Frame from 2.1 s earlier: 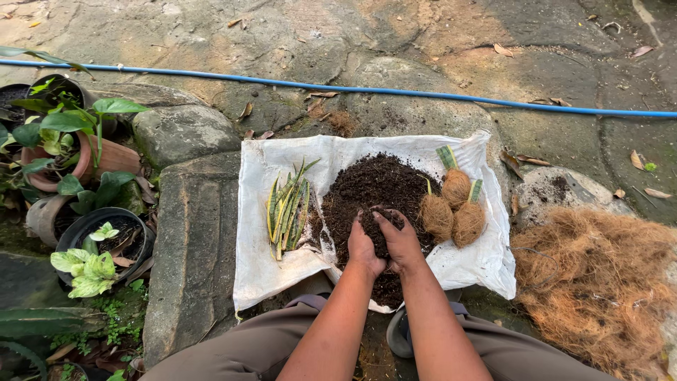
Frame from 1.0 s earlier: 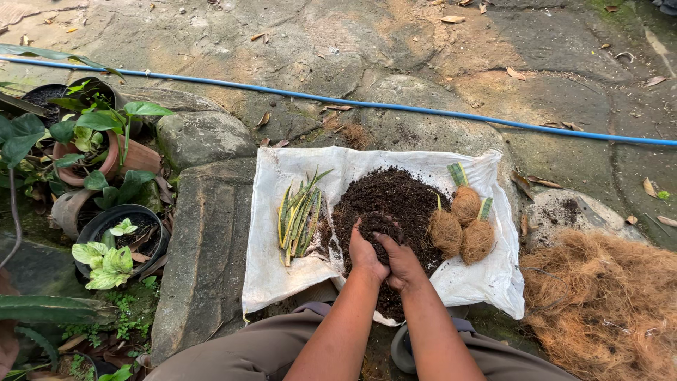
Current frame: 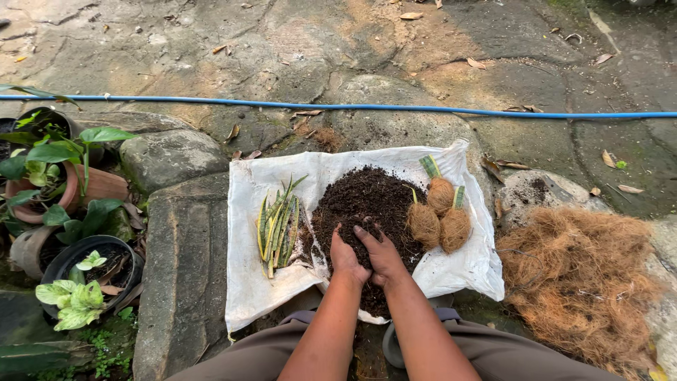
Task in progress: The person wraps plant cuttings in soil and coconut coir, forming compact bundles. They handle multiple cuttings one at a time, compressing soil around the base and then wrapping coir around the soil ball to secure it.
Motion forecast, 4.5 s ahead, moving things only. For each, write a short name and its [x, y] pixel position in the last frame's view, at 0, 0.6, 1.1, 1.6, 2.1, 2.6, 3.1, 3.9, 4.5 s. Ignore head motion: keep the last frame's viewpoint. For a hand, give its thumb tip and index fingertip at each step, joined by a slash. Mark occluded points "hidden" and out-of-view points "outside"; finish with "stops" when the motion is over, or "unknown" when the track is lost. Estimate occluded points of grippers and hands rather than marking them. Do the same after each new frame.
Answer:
left hand: [341, 225]/[361, 219] [349, 224]/[364, 220] [349, 226]/[360, 219] [345, 215]/[364, 210] [337, 216]/[353, 203] [333, 214]/[349, 201] [332, 217]/[347, 204] [340, 212]/[357, 201] [348, 214]/[363, 207]

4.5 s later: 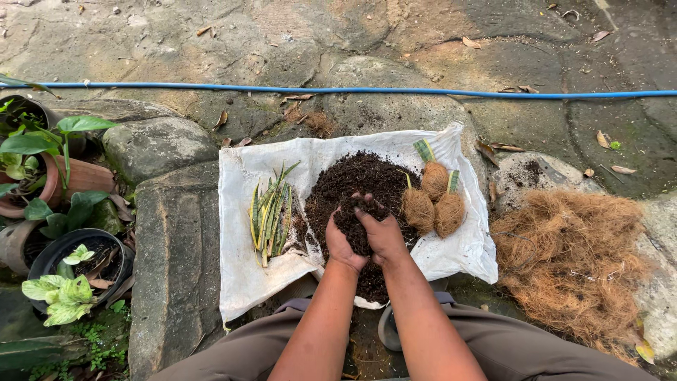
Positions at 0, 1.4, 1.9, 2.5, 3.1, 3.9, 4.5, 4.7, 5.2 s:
left hand: [341, 203]/[356, 195] [330, 207]/[349, 199] [339, 202]/[353, 193] [358, 203]/[373, 199] [365, 208]/[378, 206] [359, 206]/[372, 205] [350, 197]/[364, 194] stops
right hand: [356, 208]/[355, 201] [345, 218]/[343, 213] [354, 205]/[354, 199] [361, 191]/[365, 183] [372, 190]/[379, 200] [372, 185]/[374, 206] [383, 180]/[369, 194] [350, 202]/[370, 204] [356, 197]/[369, 204]

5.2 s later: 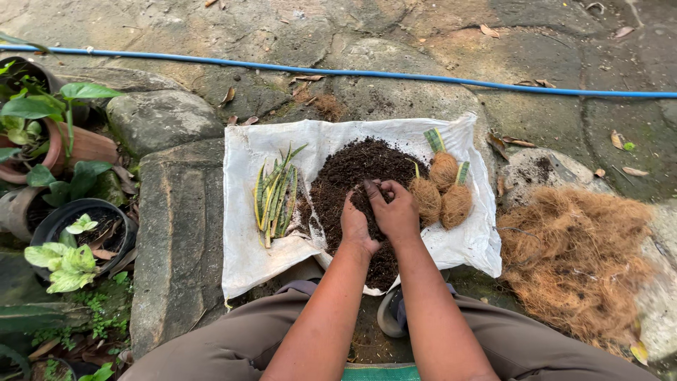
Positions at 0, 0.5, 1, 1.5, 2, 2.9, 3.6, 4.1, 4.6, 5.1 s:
dark soil ball: [365, 204] [369, 211] [364, 209] [326, 209] [245, 203] [293, 201] [321, 197] [343, 199] [345, 193] [357, 186]
long green snake plant cutting: hidden hidden hidden hidden hidden [268, 152] [295, 158] [323, 158] [324, 154] [353, 132]
left hand: [358, 184]/[376, 183] [362, 186]/[377, 188] [353, 197]/[373, 196] [310, 194]/[322, 188] [220, 200]/[227, 186] [275, 185]/[293, 177] [319, 180]/[319, 173] [345, 182]/[344, 174] [349, 179]/[349, 172] [372, 181]/[369, 172]
right hand: [366, 185]/[378, 192] [369, 184]/[384, 197] [355, 189]/[379, 202] [376, 189]/[365, 194] [281, 231]/[281, 227] [305, 205]/[304, 193] [375, 186]/[373, 186] [358, 256]/[364, 223] [400, 195]/[396, 191] [385, 184]/[387, 174]

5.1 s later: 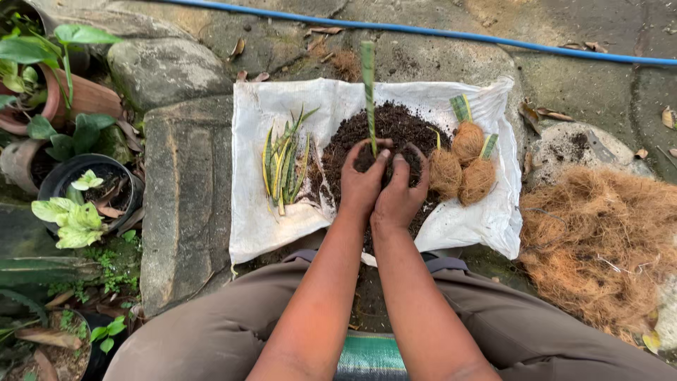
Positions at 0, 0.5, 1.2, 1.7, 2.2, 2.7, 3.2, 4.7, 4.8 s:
dark soil ball: [370, 162] [389, 175] [396, 178] [399, 183] [398, 181] [397, 183] [397, 175] [405, 176] [395, 181]
long green snake plant cutting: [369, 101] [391, 109] [420, 128] [420, 127] [425, 127] [417, 133] [417, 123] [445, 125] [398, 116]
left hand: [387, 156]/[384, 146] [375, 156]/[387, 149] [386, 159]/[393, 135] [384, 156]/[392, 156] [390, 168]/[406, 161] [384, 161]/[393, 156] [385, 163]/[388, 133] [397, 161]/[408, 160] [381, 152]/[398, 158]
right hand: [401, 161]/[404, 150] [417, 156]/[405, 142] [409, 161]/[390, 153] [404, 166]/[402, 139] [420, 159]/[400, 146] [419, 162]/[409, 136] [412, 157]/[390, 155] [430, 151]/[398, 148] [450, 151]/[401, 144]

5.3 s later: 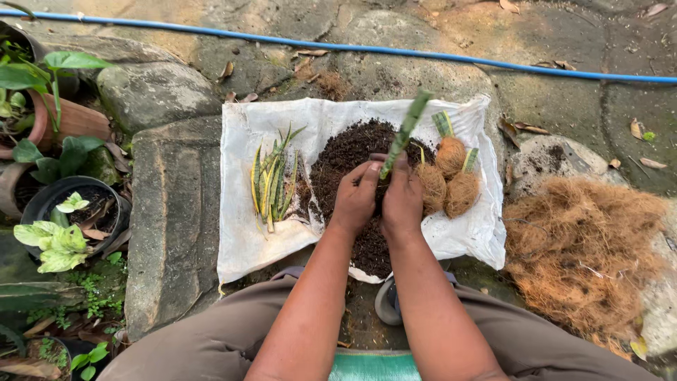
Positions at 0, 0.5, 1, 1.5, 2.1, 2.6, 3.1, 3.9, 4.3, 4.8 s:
dark soil ball: [382, 188] [381, 186] [381, 186] [394, 182] [386, 181] [385, 181] [382, 189] [379, 183] [381, 182] [379, 189]
long green snake plant cutting: [404, 133] [406, 131] [425, 137] [433, 134] [399, 130] [411, 130] [390, 129] [376, 122] [393, 130] [399, 136]
left hand: [376, 169]/[389, 166] [365, 157]/[382, 144] [350, 154]/[360, 141] [388, 162]/[398, 151] [368, 158]/[383, 147] [377, 162]/[393, 162] [370, 162]/[383, 171] [362, 157]/[380, 162] [370, 162]/[384, 162] [372, 162]/[385, 162]
right hand: [406, 154]/[375, 157] [408, 154]/[388, 139] [402, 163]/[379, 168] [410, 163]/[388, 166] [422, 162]/[387, 144] [402, 161]/[381, 158] [414, 160]/[386, 160] [402, 158]/[384, 142] [396, 158]/[379, 158] [394, 162]/[379, 160]

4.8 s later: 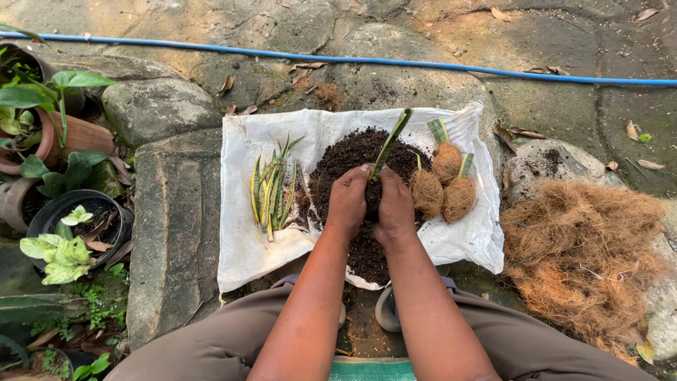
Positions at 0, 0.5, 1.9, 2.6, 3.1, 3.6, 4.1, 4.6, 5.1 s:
dark soil ball: [372, 195] [376, 196] [368, 197] [382, 194] [385, 191] [387, 192] [372, 190] [382, 191] [377, 187]
long green snake plant cutting: [390, 143] [393, 145] [357, 139] [377, 142] [368, 130] [362, 133] [359, 126] [385, 129] [381, 126]
left hand: [365, 168]/[378, 169] [367, 168]/[372, 144] [356, 171]/[370, 176] [363, 172]/[380, 177] [363, 171]/[381, 173] [364, 170]/[383, 173] [355, 166]/[372, 173] [363, 169]/[378, 172] [366, 168]/[380, 172]
right hand: [386, 168]/[372, 167] [401, 170]/[373, 168] [391, 165]/[370, 176] [418, 184]/[392, 173] [435, 189]/[405, 176] [436, 191]/[413, 184] [415, 164]/[389, 160] [409, 164]/[380, 166] [389, 164]/[380, 167]

